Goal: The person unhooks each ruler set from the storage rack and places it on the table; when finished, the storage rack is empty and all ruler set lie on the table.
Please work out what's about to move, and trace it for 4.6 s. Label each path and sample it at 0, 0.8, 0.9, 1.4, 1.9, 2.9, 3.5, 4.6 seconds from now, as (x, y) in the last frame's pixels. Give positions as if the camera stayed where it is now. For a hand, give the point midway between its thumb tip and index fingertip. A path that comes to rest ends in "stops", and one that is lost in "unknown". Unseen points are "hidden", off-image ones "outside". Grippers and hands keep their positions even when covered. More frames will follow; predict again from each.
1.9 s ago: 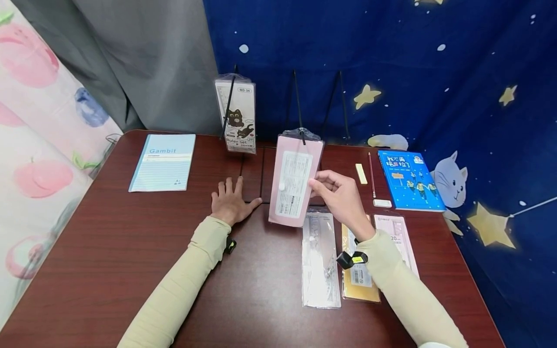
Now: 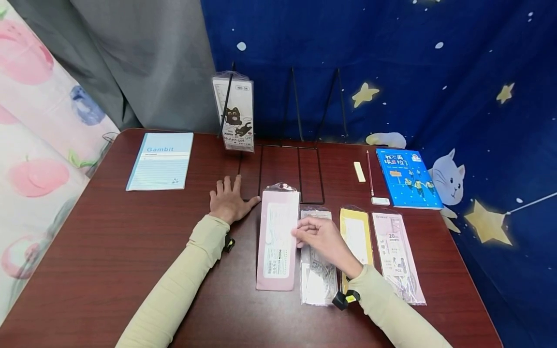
pink ruler set: (278, 239) (276, 255) stops
black cat ruler set: (236, 114) (236, 114) (236, 114) (236, 114) (236, 114) (236, 114) (237, 115) (240, 134)
right hand: (288, 233) (284, 245) (284, 246) (288, 243) (313, 188) stops

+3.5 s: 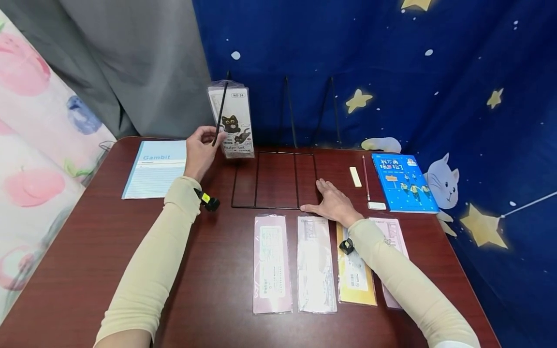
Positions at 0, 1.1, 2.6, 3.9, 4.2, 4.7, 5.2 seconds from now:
black cat ruler set: (232, 122) (236, 140) (232, 174) (222, 199) (221, 205) (226, 236) (227, 250)
left hand: (217, 132) (218, 147) (216, 183) (203, 209) (200, 215) (204, 241) (207, 254)

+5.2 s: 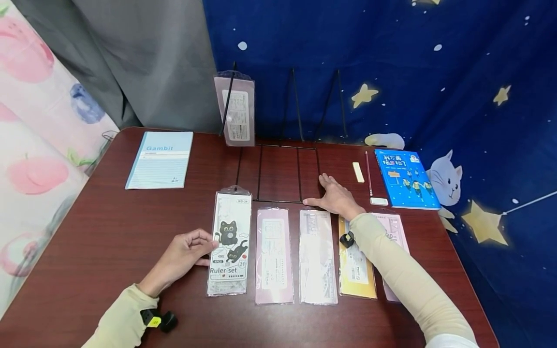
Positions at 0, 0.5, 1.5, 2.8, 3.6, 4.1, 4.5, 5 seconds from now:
black cat ruler set: (230, 243) (230, 250) (231, 255) stops
mauve ruler set: (236, 111) (236, 111) (236, 111) (236, 111) (241, 116) (242, 131) (239, 141) (236, 152)
left hand: (211, 246) (213, 251) (205, 237) (211, 129) (227, 126) (224, 135) (221, 145) (218, 155)

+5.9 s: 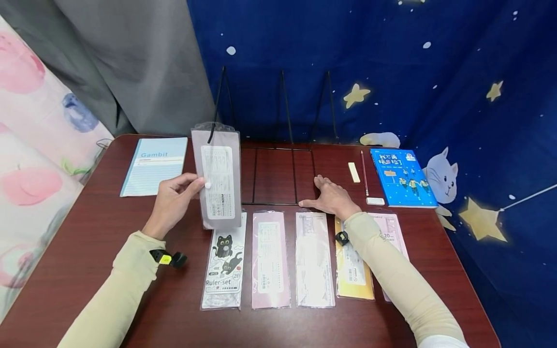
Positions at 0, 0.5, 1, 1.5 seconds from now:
mauve ruler set: (218, 179) (212, 195) (201, 207) (181, 239)
left hand: (200, 181) (192, 197) (180, 209) (165, 228)

